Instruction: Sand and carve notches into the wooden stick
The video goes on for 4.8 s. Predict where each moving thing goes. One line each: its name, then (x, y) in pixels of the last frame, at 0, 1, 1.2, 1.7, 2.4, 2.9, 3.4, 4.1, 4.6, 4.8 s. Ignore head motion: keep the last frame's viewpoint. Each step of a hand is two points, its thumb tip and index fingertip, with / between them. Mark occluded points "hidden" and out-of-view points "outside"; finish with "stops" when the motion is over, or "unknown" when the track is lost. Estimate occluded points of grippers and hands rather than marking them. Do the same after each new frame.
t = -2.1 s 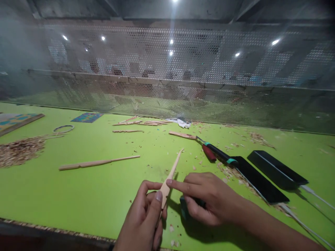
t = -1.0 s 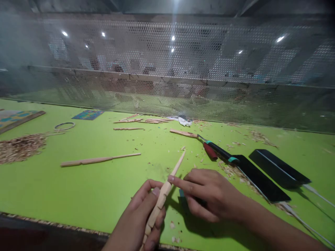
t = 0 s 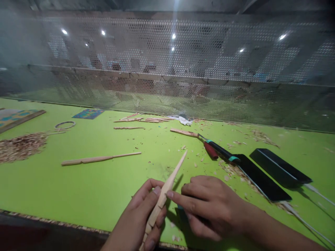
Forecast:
notched wooden stick with wide flat body: (164, 193) (168, 185) (167, 180) (167, 182) (167, 182) (165, 179) (165, 178) (167, 173) (162, 176) (161, 176)
dark green sandpaper sheet: (181, 208) (183, 190) (183, 189) (184, 193) (188, 188) (187, 186) (195, 179) (192, 195) (179, 190) (179, 186)
left hand: (162, 186)/(167, 193) (169, 187)/(170, 183) (171, 191)/(169, 180) (172, 191)/(173, 179) (170, 189)/(171, 191) (166, 187)/(168, 193) (166, 186)/(168, 194) (172, 189)/(170, 191) (166, 186)/(170, 188) (172, 194)/(169, 200)
right hand: (189, 206)/(169, 198) (184, 185)/(169, 173) (183, 188)/(168, 172) (183, 193)/(169, 179) (188, 180)/(180, 174) (181, 187)/(173, 166) (185, 161)/(183, 170) (185, 167)/(174, 157) (190, 177)/(173, 157) (186, 169)/(178, 151)

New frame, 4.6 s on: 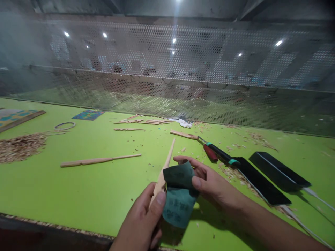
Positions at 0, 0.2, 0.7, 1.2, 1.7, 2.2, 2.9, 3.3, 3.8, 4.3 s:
notched wooden stick with wide flat body: (162, 178) (162, 179) (164, 179) (165, 191) (162, 192) (177, 161) (170, 177) (170, 183) (170, 185) (170, 187)
dark green sandpaper sheet: (180, 193) (179, 189) (184, 188) (181, 197) (180, 199) (177, 183) (178, 192) (187, 185) (186, 179) (186, 184)
left hand: (166, 188)/(171, 190) (172, 197)/(169, 202) (162, 189)/(170, 205) (169, 194)/(174, 210) (175, 193)/(172, 210) (168, 190)/(167, 214) (164, 185)/(168, 210) (166, 185)/(168, 215) (171, 189)/(171, 218) (170, 188)/(170, 218)
right hand: (191, 180)/(174, 160) (187, 172)/(179, 153) (186, 164)/(183, 156) (181, 168)/(180, 162) (182, 187)/(179, 170) (177, 198)/(166, 182) (187, 199)/(171, 189) (193, 190)/(177, 182) (189, 186)/(174, 181) (187, 188)/(174, 185)

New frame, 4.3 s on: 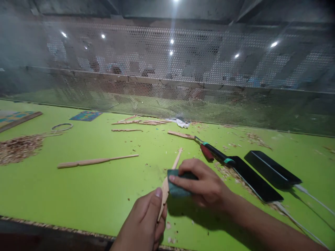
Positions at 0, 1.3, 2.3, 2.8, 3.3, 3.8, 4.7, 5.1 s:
notched wooden stick with wide flat body: (165, 186) (165, 183) (167, 179) (167, 179) (169, 177) (167, 184) (169, 188) (172, 183)
dark green sandpaper sheet: (181, 183) (182, 182) (185, 170) (186, 173) (176, 195) (179, 185) (181, 182) (177, 206)
left hand: (165, 187)/(165, 217) (160, 185)/(164, 210) (163, 189)/(168, 210) (169, 193)/(173, 201) (166, 194)/(171, 201) (166, 192)/(169, 207) (165, 192)/(166, 216) (163, 195)/(167, 217)
right hand: (182, 188)/(169, 184) (188, 184)/(168, 179) (188, 172)/(173, 168) (190, 173)/(175, 168) (182, 192)/(168, 188) (180, 193)/(169, 184) (181, 195)/(167, 187) (183, 198)/(169, 191)

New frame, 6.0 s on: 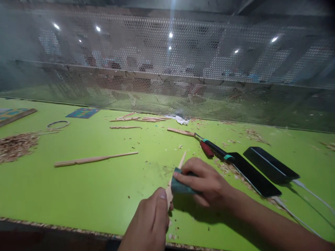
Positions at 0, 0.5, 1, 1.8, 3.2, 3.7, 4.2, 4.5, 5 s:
notched wooden stick with wide flat body: (170, 188) (172, 186) (170, 184) (166, 180) (165, 179) (165, 178) (160, 175) (168, 179) (166, 179)
dark green sandpaper sheet: (183, 183) (187, 176) (181, 193) (194, 166) (186, 168) (183, 169) (181, 170) stops
right hand: (187, 191)/(171, 185) (190, 189)/(172, 186) (191, 190)/(172, 186) (194, 172)/(181, 161) (186, 163)/(181, 167) (184, 164)/(178, 166) (183, 168)/(176, 165) (183, 169)/(175, 166) (183, 169)/(177, 168)

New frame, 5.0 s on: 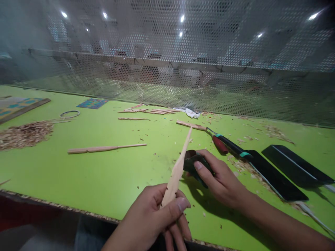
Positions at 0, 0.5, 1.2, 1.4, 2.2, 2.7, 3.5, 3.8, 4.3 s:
notched wooden stick with wide flat body: (177, 172) (175, 170) (174, 169) (173, 169) (174, 168) (173, 169) (167, 167) (168, 168) (169, 169)
left hand: (190, 198)/(185, 207) (181, 187)/(180, 203) (188, 192)/(180, 184) (190, 194)/(179, 185) (191, 197)/(178, 183) (191, 199)/(178, 185) (171, 183)/(180, 186) (170, 185)/(178, 188) (176, 184)/(179, 191)
right hand: (195, 163)/(187, 161) (194, 164)/(186, 161) (192, 164)/(184, 159) (192, 165)/(184, 159) (191, 165)/(188, 165) (190, 165)/(186, 164) (191, 165)/(184, 162) (190, 165)/(185, 162) (183, 174)/(185, 172)

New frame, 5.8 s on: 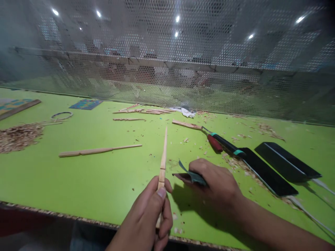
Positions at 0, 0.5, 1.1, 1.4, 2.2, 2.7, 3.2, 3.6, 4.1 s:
notched wooden stick with wide flat body: (162, 172) (170, 176) (174, 176) (175, 175) (173, 175) (174, 178) (171, 173) stops
dark green sandpaper sheet: (191, 177) (196, 172) (198, 172) (199, 171) (198, 170) (198, 170) (197, 171) (195, 175) (193, 178)
left hand: (166, 182)/(172, 196) (164, 185)/(177, 200) (170, 183)/(184, 208) (171, 185)/(182, 206) (170, 188)/(183, 208) (173, 189)/(185, 211) (183, 205)/(179, 203) (186, 202)/(182, 203) (190, 204)/(182, 206)
right hand: (183, 179)/(187, 181) (185, 174)/(191, 174) (186, 174)/(193, 173) (187, 173)/(193, 172) (186, 174)/(192, 173) (185, 174)/(192, 173) (186, 173)/(191, 173) (185, 177)/(191, 177) (181, 181)/(189, 183)

